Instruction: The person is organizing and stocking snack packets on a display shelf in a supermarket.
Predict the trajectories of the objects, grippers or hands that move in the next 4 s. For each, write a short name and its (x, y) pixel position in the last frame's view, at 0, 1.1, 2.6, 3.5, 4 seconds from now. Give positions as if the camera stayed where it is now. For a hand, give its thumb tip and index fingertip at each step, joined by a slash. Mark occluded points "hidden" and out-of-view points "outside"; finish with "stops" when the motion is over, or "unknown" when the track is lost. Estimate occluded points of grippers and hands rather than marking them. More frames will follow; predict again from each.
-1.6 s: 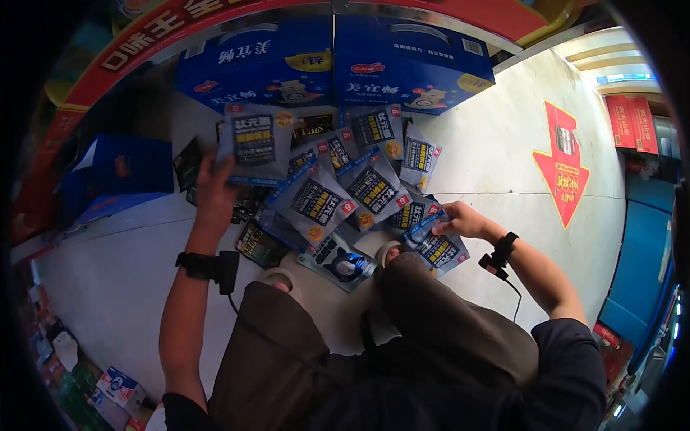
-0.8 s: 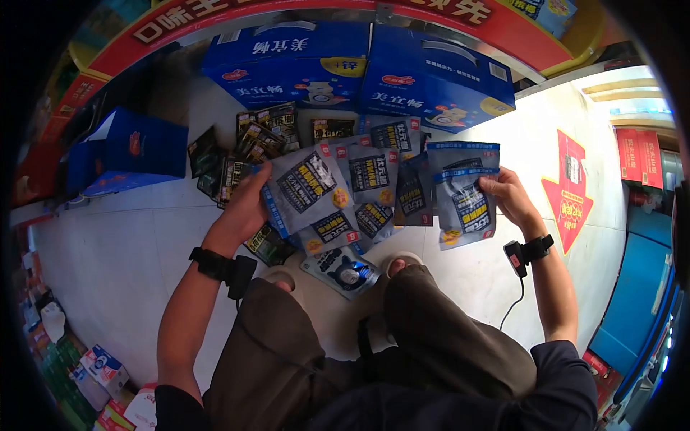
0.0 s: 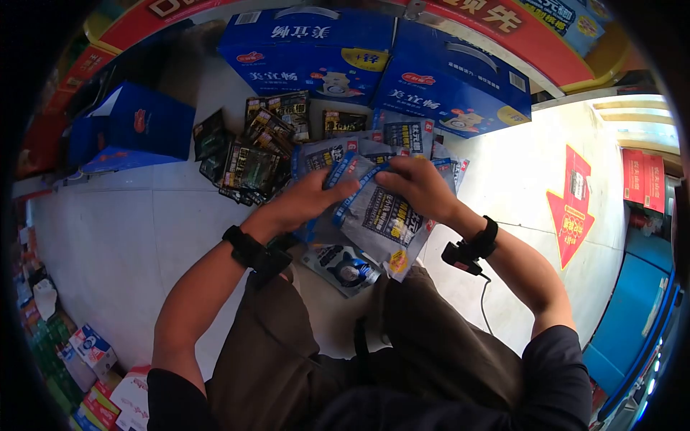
stack of grey-blue snack packets: (323, 172) (336, 189) (361, 187) (307, 172) (327, 180)
pair of grey-blue snack packets: (383, 215) (393, 203) hidden hidden hidden
small bunch of grey-blue snack packets: (448, 175) (448, 175) (448, 175) (438, 192) (458, 183)
left hand: (353, 176)/(360, 180) (319, 163)/(331, 168) (358, 185)/(356, 163) (300, 181)/(299, 157) (319, 189)/(315, 152)
right hand: (381, 177)/(384, 179) (402, 158)/(398, 165) (402, 160)/(394, 154) (445, 203)/(450, 196) (459, 197)/(460, 144)

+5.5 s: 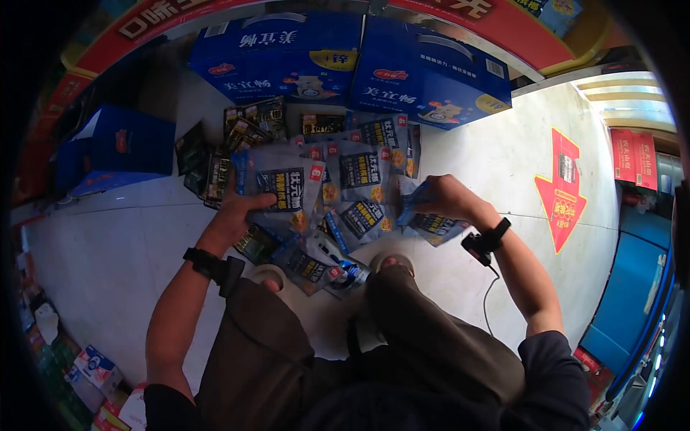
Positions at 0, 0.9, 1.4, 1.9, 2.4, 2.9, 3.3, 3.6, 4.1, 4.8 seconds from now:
stack of grey-blue snack packets: (280, 189) (283, 194) (267, 196) (171, 164) hidden hidden hidden hidden hidden hidden
small bunch of grey-blue snack packets: (433, 218) (386, 212) (379, 206) (543, 236) hidden hidden hidden hidden hidden hidden
left hand: (273, 196)/(262, 158) (272, 205)/(260, 163) (260, 208)/(248, 170) (117, 199)/(141, 53) unknown
right hand: (421, 213)/(427, 193) (373, 185)/(357, 140) (369, 173)/(366, 150) (541, 171)/(539, 149) unknown

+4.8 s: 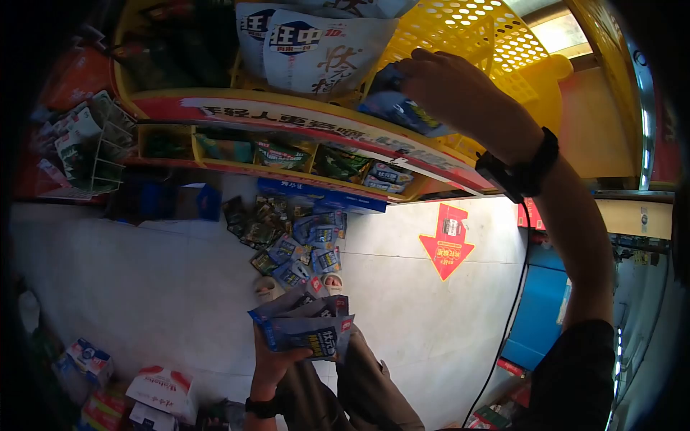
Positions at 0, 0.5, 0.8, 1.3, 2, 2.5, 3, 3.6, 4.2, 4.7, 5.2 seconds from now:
stack of grey-blue snack packets: (304, 325) (299, 323) (302, 323) (309, 320) (330, 297) (427, 244) (539, 152) (493, 135) (540, 131) (501, 96) (466, 81)
small bunch of grey-blue snack packets: (401, 105) (411, 102) (409, 103) (422, 99) (410, 102) (410, 102) (410, 102) (416, 100) (424, 103) (418, 102) (423, 119)
left hand: (314, 349)/(283, 294) (309, 348)/(278, 302) (311, 347)/(278, 302) (318, 348)/(287, 297) (333, 328)/(301, 279) (426, 278)/(391, 220) (533, 192)/(516, 151) (453, 142)/(481, 124) (429, 116)/(437, 98) (418, 122)/(421, 97) (420, 124)/(419, 101)
right hand: (411, 92)/(402, 85) (485, 93)/(485, 77) (452, 129)/(447, 117) (460, 79)/(457, 66) (444, 157)/(457, 127) (484, 261)/(478, 189) (541, 183)/(561, 152) (487, 159)/(507, 119) (536, 161)/(564, 116) (505, 130)/(516, 73) (483, 115)/(485, 60)

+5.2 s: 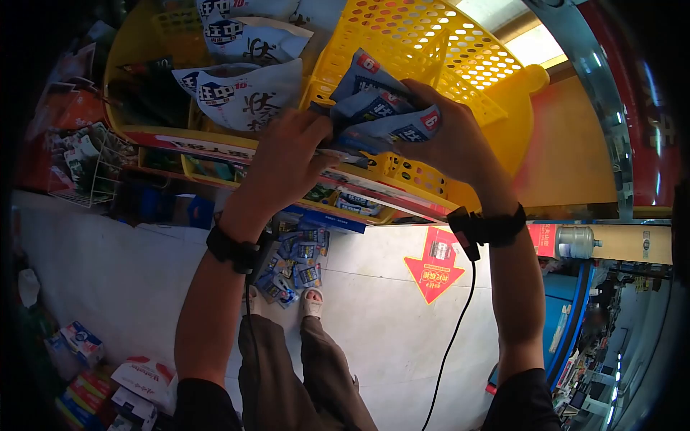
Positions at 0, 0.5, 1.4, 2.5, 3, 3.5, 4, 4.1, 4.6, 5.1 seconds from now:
stack of grey-blue snack packets: (379, 108) (365, 113) (419, 126) (383, 128) (374, 126) (385, 117) (355, 115) (353, 119) (369, 120) (369, 120)
small bunch of grey-blue snack packets: (343, 151) (348, 149) (357, 146) (361, 154) (361, 154) (361, 154) (361, 154) (361, 154) (361, 154) hidden
left hand: (332, 157)/(327, 136) (332, 128)/(327, 125) (340, 115)/(347, 91) (315, 96)/(316, 92) (313, 134)/(329, 115) (326, 159)/(341, 123) (343, 153)/(357, 125) (338, 156)/(349, 133) (335, 151)/(344, 136) (224, 289)/(223, 284)
right hand: (404, 141)/(406, 80) (390, 135)/(388, 99) (441, 155)/(457, 125) (450, 178)/(444, 162) (410, 161)/(403, 154) (460, 160)/(463, 127) (413, 129)/(376, 102) (412, 130)/(385, 110) (417, 178)/(412, 156) (355, 256)/(350, 249)

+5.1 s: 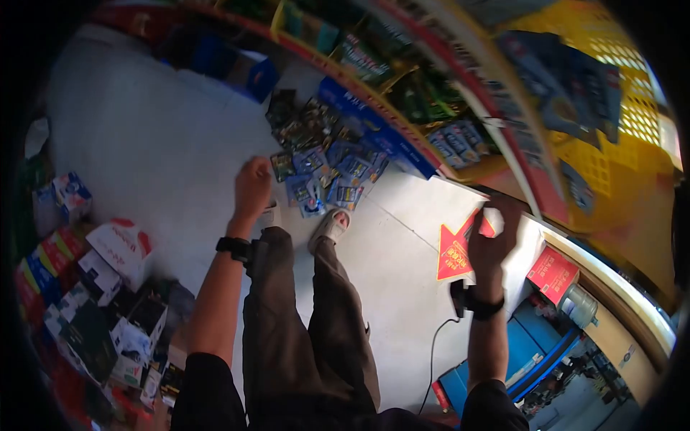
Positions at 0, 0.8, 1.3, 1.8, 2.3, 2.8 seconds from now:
grey-blue snack packet: (305, 194) (302, 192) (313, 174) (325, 174) (310, 190) (298, 193)
grey-blue snack packet: (310, 162) (310, 162) (310, 162) (317, 160) (298, 178) (282, 183)
grey-blue snack packet: (345, 194) (345, 194) (343, 190) (341, 190) (349, 176) (342, 167)
left hand: (264, 169)/(266, 163) (301, 192)/(289, 190) (313, 172)/(309, 166) (321, 175)/(316, 166) (309, 188)/(306, 185) (298, 190)/(295, 188)
right hand: (479, 205)/(487, 196) (308, 198)/(320, 193) (339, 201)/(342, 179) (345, 195)/(351, 179) (353, 171)/(353, 162) (342, 158)/(346, 145)

